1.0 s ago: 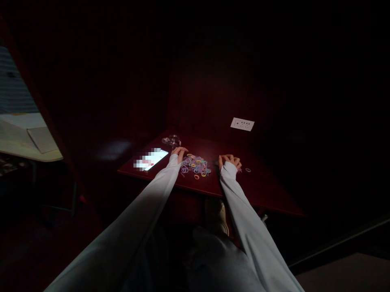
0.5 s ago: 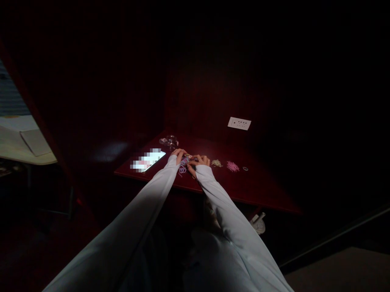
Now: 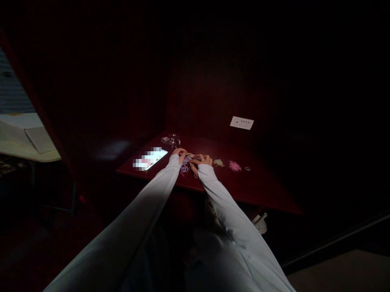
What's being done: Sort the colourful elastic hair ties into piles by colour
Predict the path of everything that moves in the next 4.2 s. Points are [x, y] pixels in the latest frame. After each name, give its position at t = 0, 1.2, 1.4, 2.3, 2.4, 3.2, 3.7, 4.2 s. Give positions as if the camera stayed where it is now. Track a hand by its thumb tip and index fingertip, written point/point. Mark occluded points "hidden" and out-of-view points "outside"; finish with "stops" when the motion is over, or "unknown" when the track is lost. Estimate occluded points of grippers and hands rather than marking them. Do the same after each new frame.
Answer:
left hand: [184, 153]/[186, 154] [191, 157]/[193, 159] [191, 156]/[192, 159] [191, 156]/[190, 160] [192, 156]/[190, 160] [187, 152]/[189, 158] [184, 149]/[188, 156] [181, 142]/[189, 153]
right hand: [189, 163]/[187, 161] [193, 157]/[193, 160] [193, 156]/[193, 160] [190, 159]/[191, 163] [191, 159]/[191, 163] [210, 157]/[209, 160] [217, 160]/[218, 162] [201, 162]/[200, 165]

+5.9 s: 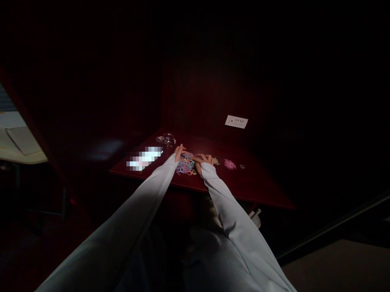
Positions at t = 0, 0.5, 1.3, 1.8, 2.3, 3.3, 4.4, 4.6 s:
left hand: [183, 142]/[186, 150] [184, 147]/[189, 152] [178, 146]/[186, 151] [180, 153]/[184, 153] [183, 154]/[185, 154] [188, 154]/[189, 157] [186, 152]/[189, 156] [189, 156]/[191, 160]
right hand: [197, 163]/[190, 157] [206, 160]/[202, 157] [202, 161]/[195, 161] [197, 156]/[197, 157] [197, 156]/[197, 158] [198, 154]/[198, 157] [207, 156]/[206, 157] [199, 158]/[198, 158]

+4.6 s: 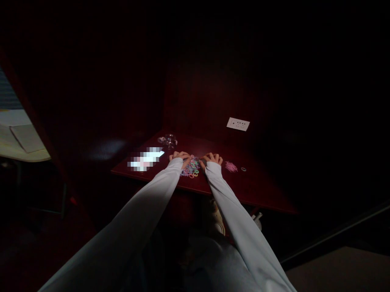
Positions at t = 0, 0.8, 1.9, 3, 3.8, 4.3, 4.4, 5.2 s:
pink hair tie: hidden hidden hidden [195, 157] [219, 157] [219, 156] hidden hidden
right hand: [200, 160]/[199, 159] [194, 158]/[194, 160] [194, 158]/[193, 160] [195, 157]/[194, 160] [223, 158]/[221, 159] [221, 157]/[218, 159] [213, 155]/[211, 157] [193, 160]/[193, 161]

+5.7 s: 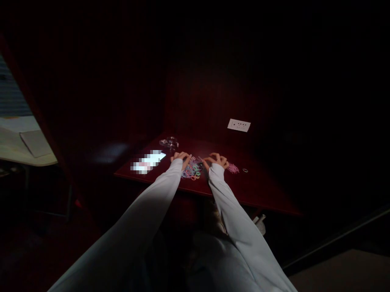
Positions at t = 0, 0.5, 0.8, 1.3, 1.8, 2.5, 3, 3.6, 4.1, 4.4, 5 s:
pink hair tie: [200, 158] [221, 160] hidden hidden hidden hidden hidden hidden hidden hidden hidden
pink hair tie: hidden hidden hidden hidden hidden hidden hidden [201, 159] [219, 158] [220, 156] hidden
right hand: [204, 158]/[204, 161] [222, 160]/[222, 164] [219, 160]/[220, 162] [203, 165]/[203, 164] [203, 164]/[203, 165] [199, 164]/[198, 164] [199, 162]/[198, 160] [203, 159]/[202, 162] [219, 160]/[219, 161] [221, 158]/[219, 156] [197, 163]/[197, 165]

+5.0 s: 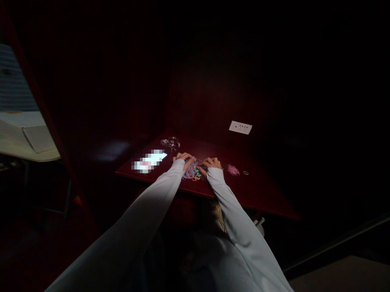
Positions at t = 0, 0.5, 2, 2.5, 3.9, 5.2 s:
left hand: [192, 158]/[193, 162] [192, 158]/[192, 162] [186, 156]/[188, 159] [183, 155]/[187, 158] [193, 163]/[194, 166] [191, 163]/[192, 165]
right hand: [197, 164]/[197, 166] [198, 164]/[197, 167] [231, 160]/[226, 161] [196, 165]/[190, 166] [204, 162]/[200, 166] [199, 163]/[198, 165]

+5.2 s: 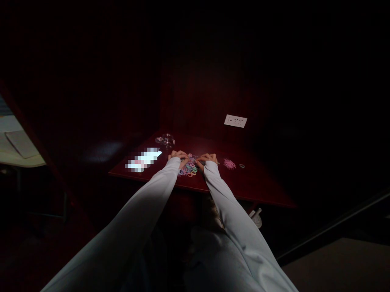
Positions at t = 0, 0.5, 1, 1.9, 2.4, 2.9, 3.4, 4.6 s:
right hand: [195, 158]/[194, 161] [197, 156]/[196, 158] [195, 156]/[195, 159] [196, 155]/[196, 159] [201, 153]/[201, 158] [212, 154]/[212, 157] [193, 161]/[197, 163] [197, 160]/[198, 163]

